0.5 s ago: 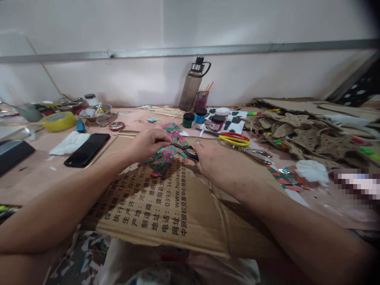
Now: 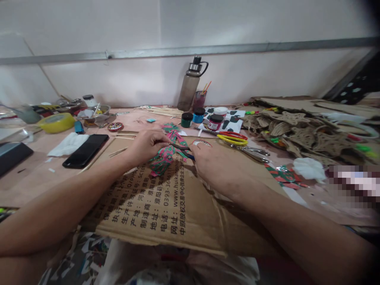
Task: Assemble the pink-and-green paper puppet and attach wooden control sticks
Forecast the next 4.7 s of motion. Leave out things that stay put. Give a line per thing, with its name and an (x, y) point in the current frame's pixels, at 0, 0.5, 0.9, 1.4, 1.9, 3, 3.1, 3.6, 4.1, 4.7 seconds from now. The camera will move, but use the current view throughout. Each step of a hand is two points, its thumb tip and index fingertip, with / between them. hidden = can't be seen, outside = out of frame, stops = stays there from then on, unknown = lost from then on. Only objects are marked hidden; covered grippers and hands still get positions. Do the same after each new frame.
right hand: (192, 156)/(191, 156) (195, 154)/(190, 153) (196, 152)/(192, 150) (200, 149)/(191, 148) (195, 152)/(192, 151) (194, 153)/(192, 151) stops

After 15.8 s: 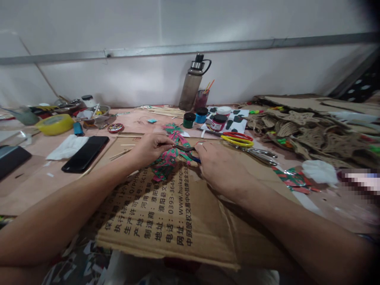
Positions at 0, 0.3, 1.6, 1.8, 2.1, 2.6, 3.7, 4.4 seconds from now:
blue-handled pliers: (191, 154) (191, 155) (192, 154) (192, 154) (192, 154) (191, 156) (189, 162) (181, 185)
left hand: (174, 147)/(178, 147) (173, 147)/(178, 149) (171, 145)/(176, 147) (172, 147)/(176, 148) (172, 147)/(177, 148) (171, 147)/(176, 149) (167, 139)/(169, 144) (150, 135)/(153, 136)
right hand: (202, 157)/(197, 158) (201, 158)/(196, 158) (201, 156)/(196, 157) (201, 155)/(196, 157) (201, 157)/(195, 157) (201, 158)/(196, 157) (185, 167)/(183, 160) (174, 192)/(175, 169)

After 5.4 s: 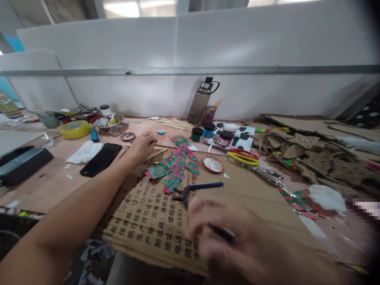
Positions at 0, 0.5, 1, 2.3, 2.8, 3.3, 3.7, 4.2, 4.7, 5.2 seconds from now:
left hand: (157, 142)/(158, 144) (162, 154)/(160, 157) (162, 157)/(159, 160) (164, 150)/(164, 153) (165, 151)/(165, 154) (165, 152)/(165, 155) (166, 152)/(166, 155) stops

